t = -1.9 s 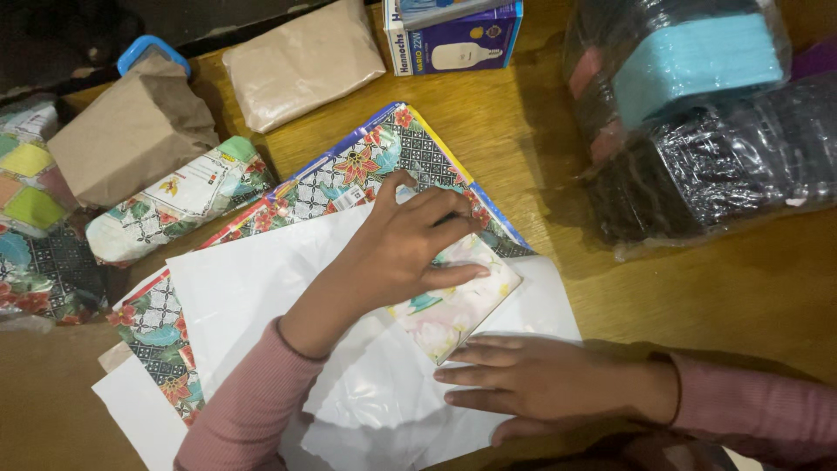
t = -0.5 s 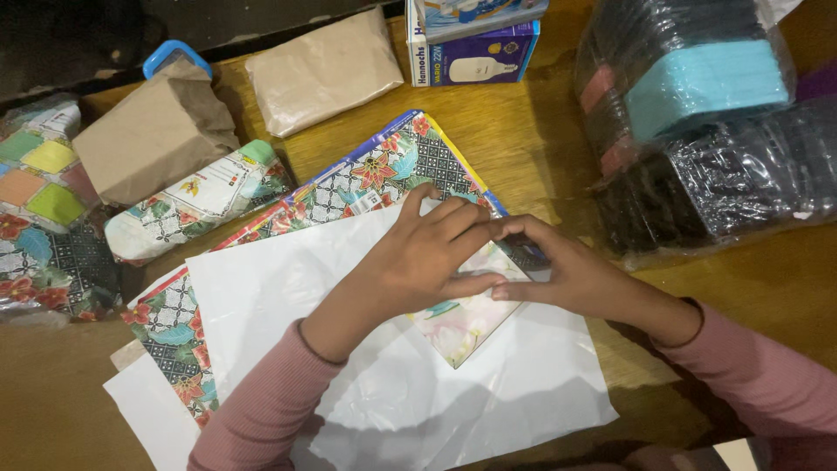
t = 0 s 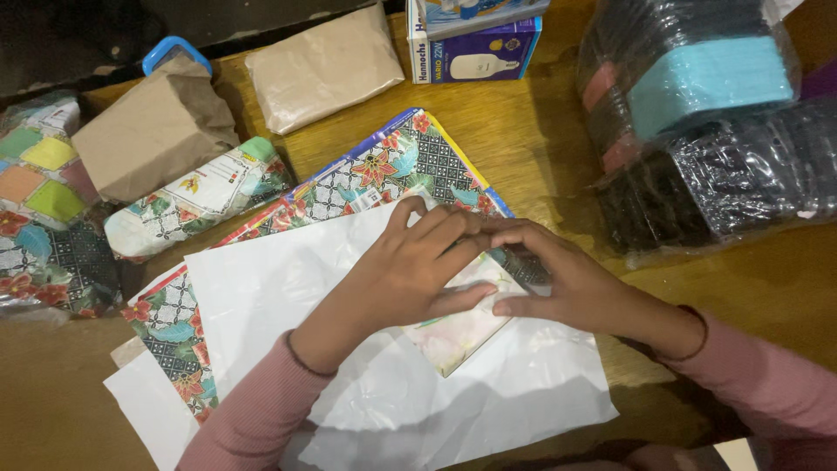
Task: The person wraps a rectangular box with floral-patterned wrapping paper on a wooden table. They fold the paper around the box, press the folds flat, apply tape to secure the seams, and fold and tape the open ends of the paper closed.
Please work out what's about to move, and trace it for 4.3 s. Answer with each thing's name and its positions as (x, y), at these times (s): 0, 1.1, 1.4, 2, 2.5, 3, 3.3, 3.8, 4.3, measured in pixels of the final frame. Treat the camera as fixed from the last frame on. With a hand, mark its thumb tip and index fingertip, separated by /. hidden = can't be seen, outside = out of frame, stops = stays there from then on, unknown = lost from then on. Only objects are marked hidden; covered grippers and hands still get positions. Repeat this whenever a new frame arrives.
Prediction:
left hand: (490, 291)/(485, 242) (422, 372)/(398, 321) (417, 380)/(389, 331) (412, 369)/(393, 331) (397, 359)/(398, 330) (387, 339)/(414, 344) (393, 355)/(388, 330) (399, 351)/(389, 324) (391, 348)/(383, 319)
right hand: (498, 313)/(489, 247) (499, 301)/(448, 251) (482, 329)/(429, 284) (407, 382)/(353, 291) (411, 381)/(356, 298) (412, 380)/(356, 299) (405, 378)/(356, 293) (403, 375)/(355, 291) (397, 373)/(352, 285)

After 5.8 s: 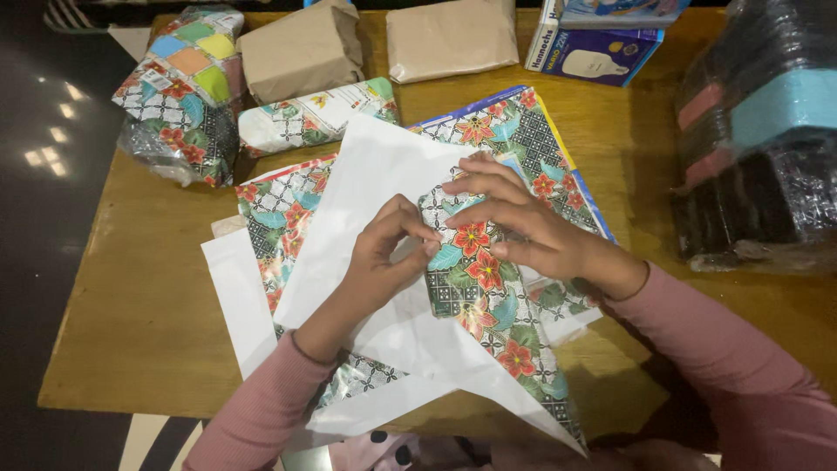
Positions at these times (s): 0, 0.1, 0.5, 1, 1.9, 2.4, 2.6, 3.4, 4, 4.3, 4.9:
floral wrapping paper sheet with white back: (451, 277) (449, 279) (441, 270) (420, 272) (421, 274) (432, 278) (438, 271) (476, 228) (478, 215) (482, 208) (486, 217)
left hand: (436, 249)/(436, 241) (434, 246)/(436, 238) (430, 238)/(438, 224) (404, 216)/(417, 211) (419, 211)/(420, 214) (443, 248)/(413, 223) (432, 232)/(413, 215) (447, 228)/(447, 190) (448, 209)/(445, 189) (444, 209)/(444, 197) (452, 191)/(455, 211)
right hand: (491, 251)/(451, 225) (489, 251)/(452, 225) (481, 237)/(457, 223) (437, 241)/(426, 211) (484, 176)/(489, 174) (532, 223)/(549, 216) (546, 239)/(543, 231) (535, 171)/(480, 181) (564, 167)/(494, 175) (552, 173)/(501, 168) (539, 170)/(501, 163)

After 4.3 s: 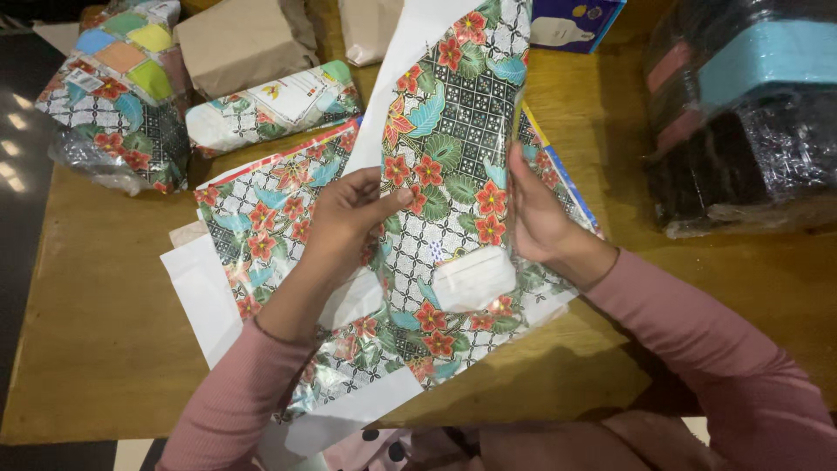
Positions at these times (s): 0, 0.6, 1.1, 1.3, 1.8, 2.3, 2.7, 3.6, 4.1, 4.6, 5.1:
floral wrapping paper sheet with white back: (449, 190) (454, 198) (447, 204) (441, 199) (424, 197) (390, 208) (380, 210) (349, 190) (373, 191) (425, 201) (423, 197)
left hand: (407, 195)/(408, 182) (416, 175)/(422, 195) (407, 172)/(398, 166) (403, 172)/(395, 169) (392, 173)/(372, 162) (340, 155)/(343, 133) (382, 183)/(355, 128) (268, 155)/(292, 131) (348, 171)/(355, 135) (408, 184)/(398, 123) (372, 324)/(367, 265)
right hand: (516, 147)/(465, 146) (503, 146)/(465, 142) (489, 139)/(455, 140) (472, 137)/(483, 98) (430, 143)/(439, 124) (351, 150)/(360, 138) (364, 114)/(361, 106) (386, 171)/(393, 110) (412, 189)/(443, 104) (459, 215)/(432, 170) (452, 208)/(428, 168)

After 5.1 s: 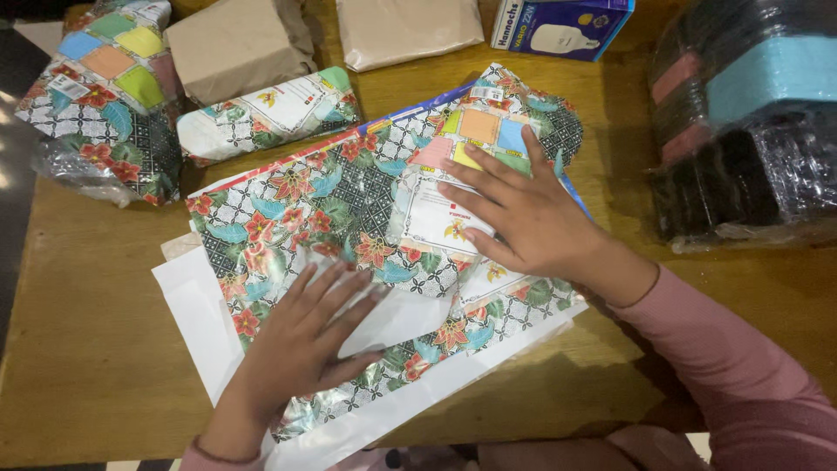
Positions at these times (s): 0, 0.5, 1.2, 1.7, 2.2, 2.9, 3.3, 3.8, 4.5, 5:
left hand: (382, 351)/(378, 291) (369, 378)/(360, 305) (417, 332)/(371, 281) (401, 335)/(383, 299) (384, 302)/(358, 313) (363, 296)/(342, 263) (347, 281)/(360, 229) (405, 312)/(380, 281) (428, 320)/(414, 288) (396, 298)/(413, 264)

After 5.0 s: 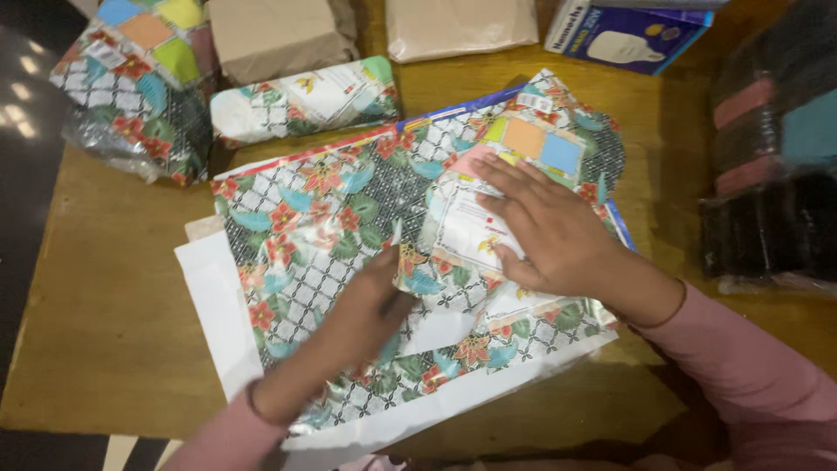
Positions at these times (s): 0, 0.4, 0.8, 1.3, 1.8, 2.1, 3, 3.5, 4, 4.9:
left hand: (413, 302)/(433, 269) (410, 288)/(426, 278) (417, 289)/(436, 282) (423, 296)/(457, 266) (436, 308)/(462, 291) (446, 300)/(463, 284) (417, 320)/(407, 306) (391, 268)/(384, 262) (387, 246)/(384, 226) (391, 240)/(381, 211)

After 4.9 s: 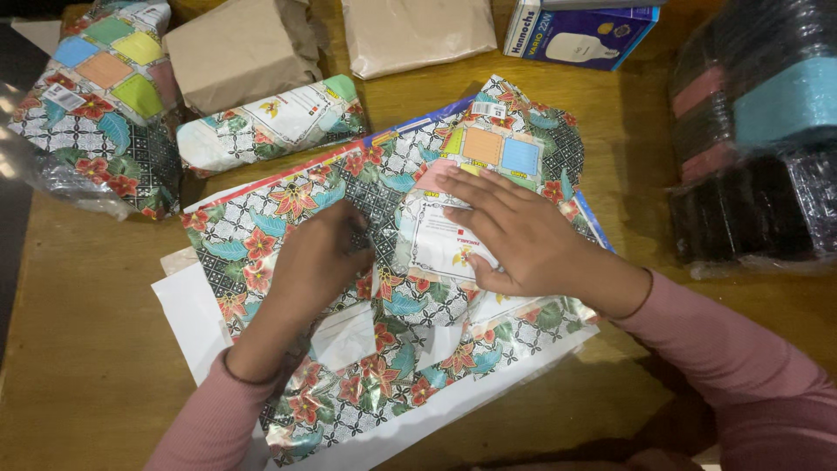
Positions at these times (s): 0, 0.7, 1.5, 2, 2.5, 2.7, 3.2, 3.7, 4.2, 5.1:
left hand: (369, 255)/(357, 227) (387, 324)/(370, 271) (406, 331)/(382, 331) (404, 330)/(384, 323) (408, 329)/(390, 314) (417, 337)/(405, 322) (434, 343)/(414, 336) (440, 350)/(413, 341) stops

